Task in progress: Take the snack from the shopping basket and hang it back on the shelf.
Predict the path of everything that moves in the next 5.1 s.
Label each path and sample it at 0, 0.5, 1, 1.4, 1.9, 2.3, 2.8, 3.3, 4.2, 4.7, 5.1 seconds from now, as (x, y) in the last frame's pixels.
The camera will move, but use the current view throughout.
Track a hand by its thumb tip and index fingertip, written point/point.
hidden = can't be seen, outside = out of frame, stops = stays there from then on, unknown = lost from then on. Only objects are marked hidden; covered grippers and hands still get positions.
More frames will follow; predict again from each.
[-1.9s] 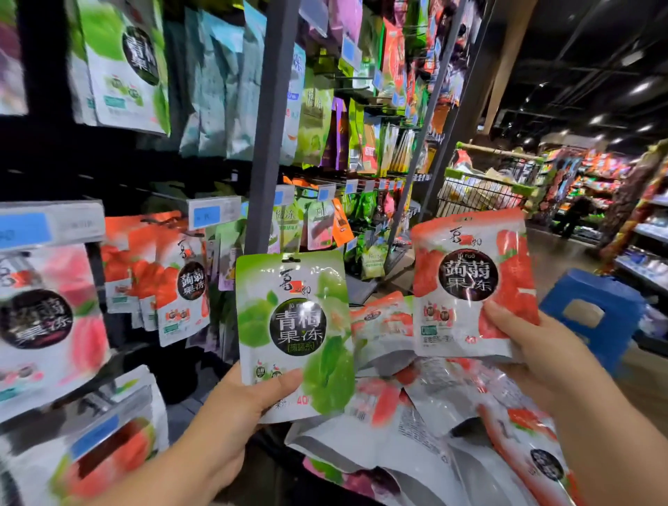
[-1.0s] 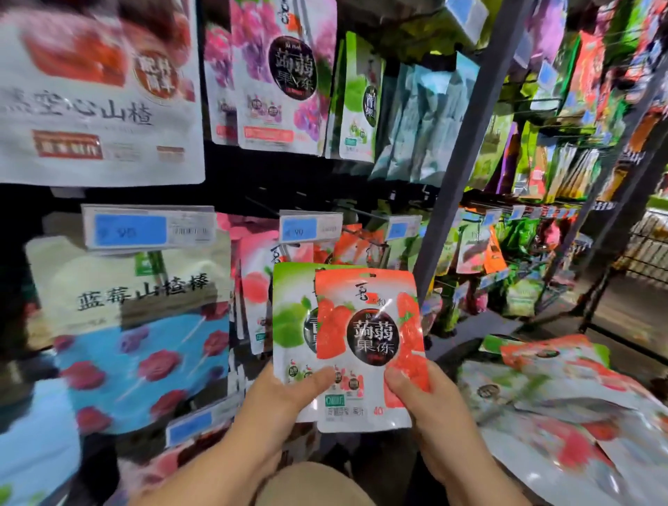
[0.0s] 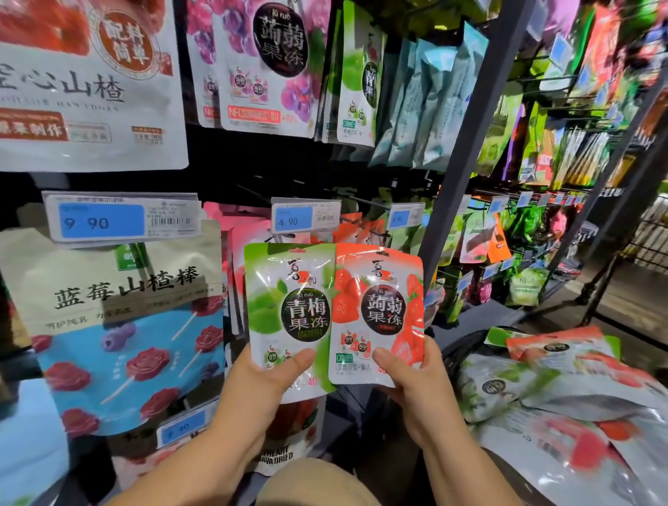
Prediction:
green plum jelly pouch: (293, 319) (283, 330) (286, 323) (282, 320) (280, 317) (291, 323) (352, 311) (389, 226) (439, 76) (438, 64) (412, 79)
red strawberry jelly pouch: (378, 314) (380, 289) (378, 280) (372, 280) (366, 282) (371, 276) hidden hidden (362, 269) stops
left hand: (314, 357)/(301, 328) (306, 364)/(283, 340) (303, 365)/(284, 330) (302, 360)/(280, 326) (299, 352)/(279, 315) (311, 365)/(292, 335) (339, 326)/(334, 316) (378, 244)/(378, 243) (437, 52)/(393, 91) (428, 51)/(403, 85) (395, 77)/(387, 101)
right hand: (372, 358)/(389, 330) (380, 314)/(401, 301) (382, 303)/(396, 288) (379, 303)/(390, 284) (379, 299)/(406, 299) (356, 300)/(353, 304) (361, 335)/(367, 312) (399, 276)/(407, 243) (438, 113)/(481, 83) (442, 92)/(488, 63) (419, 104)/(445, 68)

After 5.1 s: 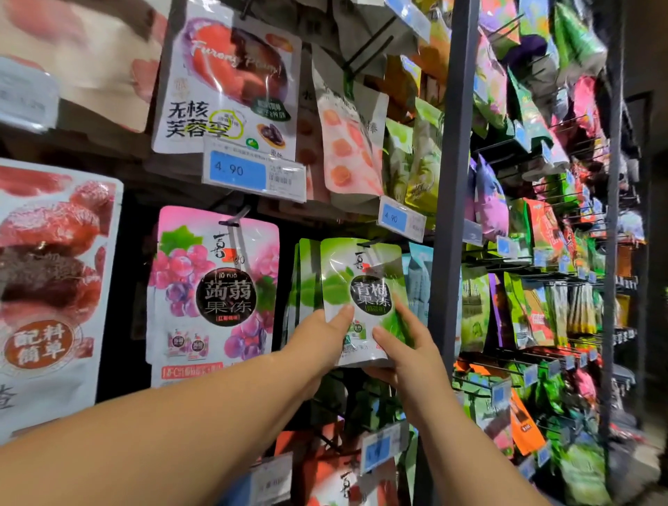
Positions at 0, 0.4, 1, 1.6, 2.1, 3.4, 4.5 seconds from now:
green plum jelly pouch: (365, 300) (347, 299) (343, 299) (352, 320) stops
left hand: (348, 300)/(347, 315) (343, 293)/(330, 309) (325, 314)/(317, 341) (420, 432)/(418, 474) outside outside unknown
right hand: (374, 327)/(393, 293) (350, 326)/(369, 301) (343, 333)/(366, 309) (445, 421)/(443, 423) outside outside outside

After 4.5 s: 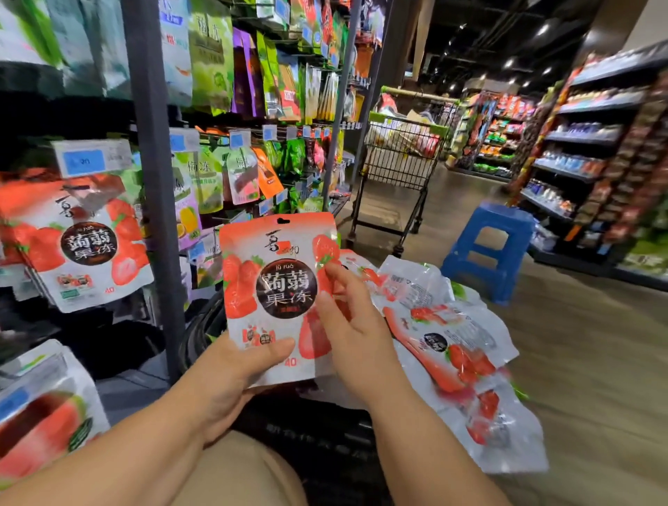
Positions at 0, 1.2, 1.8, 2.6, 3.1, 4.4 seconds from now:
red strawberry jelly pouch: (284, 297) (280, 306) (283, 305) (279, 305) (270, 304) (27, 271)
red strawberry jelly pouch: (440, 347) (446, 337) (404, 298) (378, 291) (404, 279) (55, 258)
left hand: (302, 352)/(305, 318) (295, 367)/(299, 322) (294, 366)/(296, 321) (289, 360)/(290, 322) (280, 356)/(282, 320) (110, 306)/(88, 284)
right hand: (316, 291)/(322, 261) (503, 315)/(501, 329) (443, 315)/(462, 292) (380, 317)/(404, 278) (418, 276)/(412, 265) (146, 304)/(185, 275)

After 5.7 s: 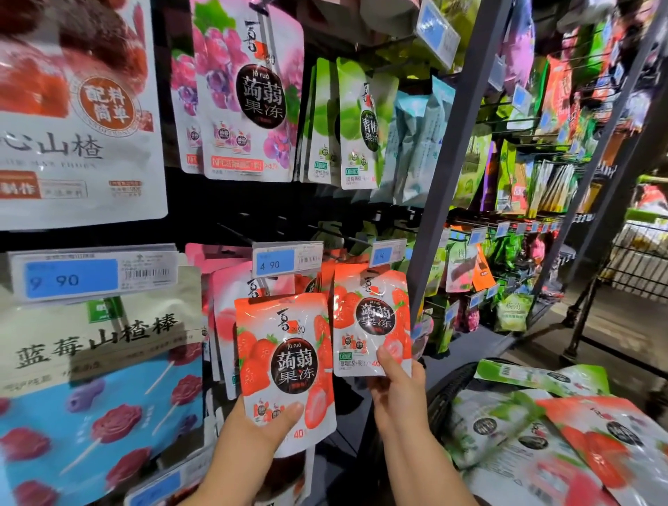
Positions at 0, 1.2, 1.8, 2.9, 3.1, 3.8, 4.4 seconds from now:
red strawberry jelly pouch: (287, 370) (293, 361) (303, 356) (365, 321) (360, 319) (354, 316) (335, 305)
red strawberry jelly pouch: (373, 319) (357, 314) (361, 314) (324, 297) stops
left hand: (304, 405)/(286, 382) (309, 394)/(294, 369) (319, 383)/(304, 362) (351, 327)/(350, 326) (349, 325)/(346, 324) (333, 310)/(334, 322) (313, 300)/(307, 305)
right hand: (376, 352)/(386, 347) (363, 342)/(366, 338) (361, 348)/(367, 367) (376, 329)/(398, 317) (374, 328)/(395, 307) (349, 312)/(369, 294) (331, 304)/(347, 289)

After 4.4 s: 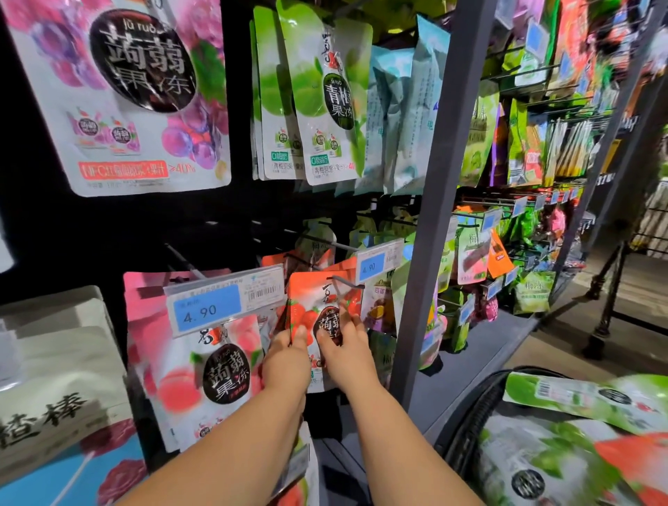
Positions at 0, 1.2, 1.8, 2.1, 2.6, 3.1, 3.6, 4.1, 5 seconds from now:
red strawberry jelly pouch: (324, 328) (340, 336) stops
red strawberry jelly pouch: (642, 469) (642, 469) (642, 469) outside outside outside (622, 458) (571, 449) (603, 452)
left hand: (296, 325)/(291, 329) (553, 504)/(522, 465) outside/(557, 477) outside/(555, 479) outside/(540, 476) outside outside outside outside
right hand: (319, 326)/(338, 303) (652, 497)/(635, 455) outside outside outside outside outside outside unknown

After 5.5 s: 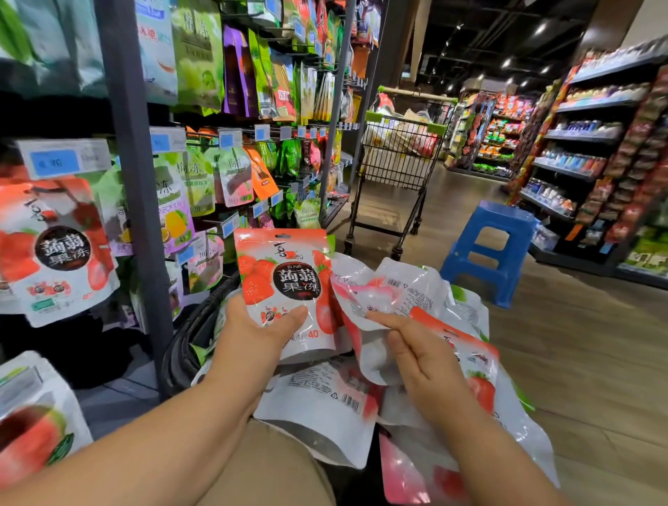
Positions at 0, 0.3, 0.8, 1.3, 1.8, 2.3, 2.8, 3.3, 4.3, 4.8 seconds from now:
red strawberry jelly pouch: (290, 293) (290, 291) (306, 292) (311, 292) (303, 275) (230, 251) (90, 210) outside outside outside
pink peach jelly pouch: (371, 318) (359, 321) (375, 316) (406, 296) (420, 250) (323, 236) (193, 220) (98, 238) outside outside
left hand: (311, 306)/(284, 293) (307, 309)/(278, 295) (333, 313)/(299, 282) (328, 313)/(295, 289) (319, 301)/(311, 283) (277, 265)/(284, 255) (180, 255)/(166, 238) (96, 261)/(74, 249) outside outside
right hand: (386, 334)/(364, 315) (343, 370)/(341, 313) (352, 339)/(358, 302) (455, 290)/(435, 290) (455, 271)/(447, 255) (376, 255)/(371, 235) (251, 242)/(248, 226) (118, 277)/(142, 253) (18, 329)/(39, 298) outside

